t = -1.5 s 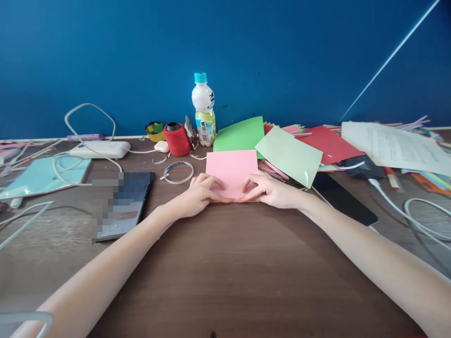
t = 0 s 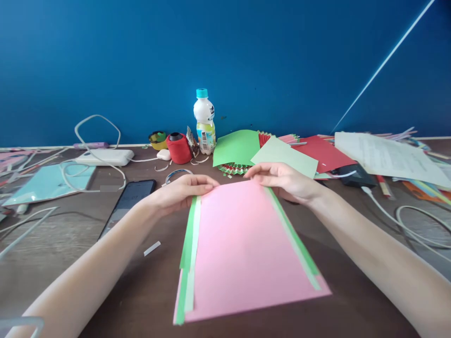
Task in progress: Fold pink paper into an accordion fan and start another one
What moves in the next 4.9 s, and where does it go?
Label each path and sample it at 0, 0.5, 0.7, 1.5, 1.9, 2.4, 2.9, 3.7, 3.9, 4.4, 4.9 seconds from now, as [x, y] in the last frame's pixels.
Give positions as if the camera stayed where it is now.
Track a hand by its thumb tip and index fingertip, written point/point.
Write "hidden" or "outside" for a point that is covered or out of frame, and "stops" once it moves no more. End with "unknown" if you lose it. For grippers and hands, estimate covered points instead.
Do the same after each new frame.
pink paper sheet with green edge strips: [243, 246] [241, 239] [239, 238] [237, 239] [237, 239] [237, 239] [238, 240] [237, 206] [226, 156] [236, 178] [229, 185]
left hand: [215, 191]/[222, 192] [210, 199]/[213, 202] [207, 202]/[210, 202] [203, 203]/[222, 203] [208, 204]/[223, 206] [209, 207]/[220, 209] [205, 203]/[209, 209] [203, 187]/[211, 186] [197, 181]/[207, 176] [215, 199]/[218, 196] [216, 203]/[218, 207]
right hand: [252, 182]/[243, 181] [248, 199]/[248, 201] [249, 199]/[249, 201] [258, 198]/[235, 202] [260, 199]/[234, 205] [259, 199]/[235, 207] [255, 199]/[248, 206] [257, 176]/[252, 179] [261, 173]/[253, 174] [256, 198]/[244, 199] [246, 201]/[247, 203]

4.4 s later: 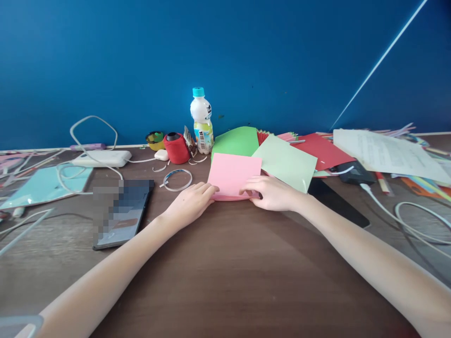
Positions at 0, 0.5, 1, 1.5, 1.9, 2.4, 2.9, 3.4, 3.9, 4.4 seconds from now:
pink paper sheet with green edge strips: [234, 177] [227, 184] [227, 185] [226, 184] [226, 185] [227, 185] [226, 185] [226, 182] [233, 227] [234, 229]
left hand: [213, 199]/[216, 196] [214, 203]/[216, 207] [214, 205]/[219, 208] [212, 204]/[230, 203] [211, 204]/[233, 206] [212, 205]/[231, 209] [213, 206]/[227, 210] [212, 195]/[215, 200] [208, 197]/[211, 200] [202, 201]/[209, 204]
right hand: [255, 197]/[242, 199] [244, 200]/[246, 202] [244, 203]/[245, 202] [244, 202]/[244, 202] [243, 201]/[241, 202] [246, 201]/[235, 208] [248, 202]/[241, 206] [250, 196]/[245, 198] [247, 194]/[246, 196] [251, 195]/[250, 201]

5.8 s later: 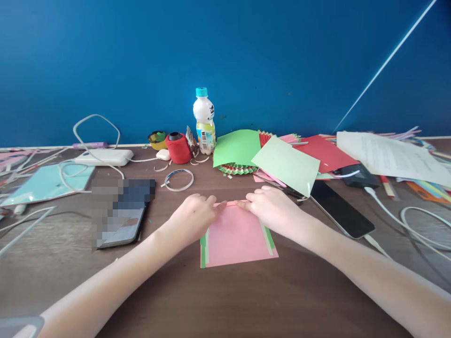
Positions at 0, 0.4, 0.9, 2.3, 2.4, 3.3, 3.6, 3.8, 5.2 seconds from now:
pink paper sheet with green edge strips: [236, 233] [235, 232] [227, 232] [229, 191] [229, 190] [228, 191] [229, 191] [228, 191] [238, 220]
left hand: [209, 213]/[222, 206] [212, 203]/[215, 208] [211, 202]/[218, 203] [216, 206]/[218, 210] [216, 206]/[218, 210] [214, 205]/[232, 206] [216, 206]/[233, 210] [214, 206]/[233, 210] [209, 200]/[215, 202]
right hand: [254, 207]/[241, 206] [254, 200]/[247, 204] [248, 204]/[248, 205] [251, 205]/[252, 206] [251, 206]/[251, 205] [248, 206]/[237, 202] [249, 206]/[237, 209] [249, 206]/[236, 209] [251, 194]/[247, 198]

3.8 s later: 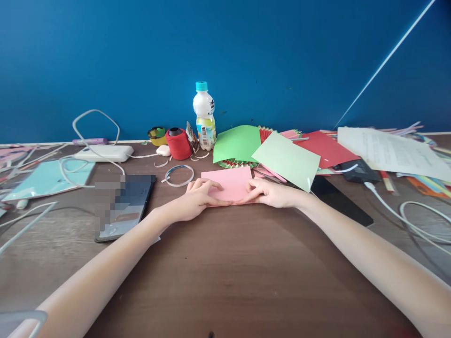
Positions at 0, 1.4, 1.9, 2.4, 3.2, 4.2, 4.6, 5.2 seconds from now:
pink paper sheet with green edge strips: [228, 186] [238, 215] [237, 215] [237, 217] [237, 219] [235, 222] [229, 166] [230, 189]
left hand: [214, 201]/[233, 205] [209, 195]/[215, 197] [209, 195]/[217, 197] [205, 198]/[212, 202] [214, 205]/[229, 198] [212, 199]/[222, 198] [202, 181]/[215, 175] [220, 197]/[221, 200]
right hand: [248, 200]/[236, 203] [251, 189]/[247, 193] [255, 189]/[249, 194] [257, 190]/[251, 198] [256, 200]/[241, 200] [246, 199]/[248, 195] [253, 171]/[248, 176] [247, 195]/[250, 197]

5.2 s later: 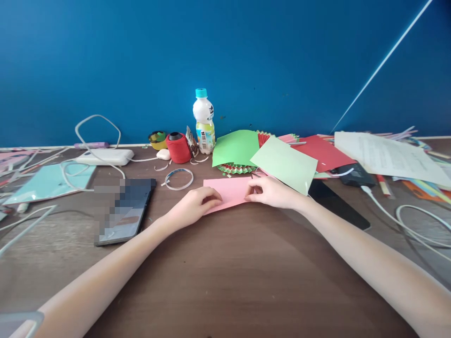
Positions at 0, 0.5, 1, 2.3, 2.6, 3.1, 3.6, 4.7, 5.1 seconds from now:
pink paper sheet with green edge strips: [229, 192] [230, 195] [229, 194] [231, 193] [231, 193] [230, 195] [230, 219] [234, 220] [234, 221]
left hand: [219, 200]/[220, 204] [218, 205]/[219, 209] [216, 202]/[217, 205] [215, 204]/[230, 207] [212, 205]/[229, 208] [213, 192]/[216, 197] [209, 201]/[212, 203] [208, 205]/[211, 207] [205, 206]/[211, 208]
right hand: [246, 198]/[248, 200] [243, 208]/[242, 208] [246, 199]/[244, 203] [248, 202]/[236, 208] [247, 203]/[237, 207] [250, 190]/[245, 193] [248, 198]/[244, 202] [251, 198]/[240, 203] [259, 198]/[245, 206]

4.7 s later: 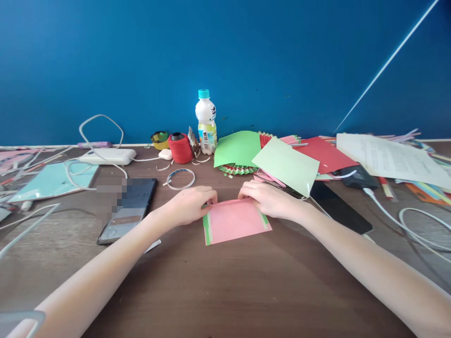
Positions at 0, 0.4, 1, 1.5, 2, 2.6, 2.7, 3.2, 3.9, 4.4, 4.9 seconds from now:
pink paper sheet with green edge strips: [235, 221] [235, 222] [235, 222] [234, 224] [235, 227] [231, 206] [231, 204] [240, 211] [232, 196] stops
left hand: [209, 205]/[213, 207] [207, 206]/[213, 208] [204, 206]/[210, 212] [206, 209]/[209, 216] [215, 210]/[217, 212] [210, 198]/[219, 197] [209, 198]/[217, 197] [223, 208]/[222, 210] [216, 209]/[213, 208] [209, 203]/[211, 204] [208, 202]/[211, 206]
right hand: [252, 199]/[241, 204] [261, 199]/[247, 206] [258, 201]/[248, 209] [260, 212]/[249, 214] [253, 209]/[254, 206] [250, 189]/[253, 196] [250, 188]/[251, 194] [248, 182]/[246, 187] [253, 202]/[256, 204] [248, 202]/[253, 201] [248, 198]/[251, 200]

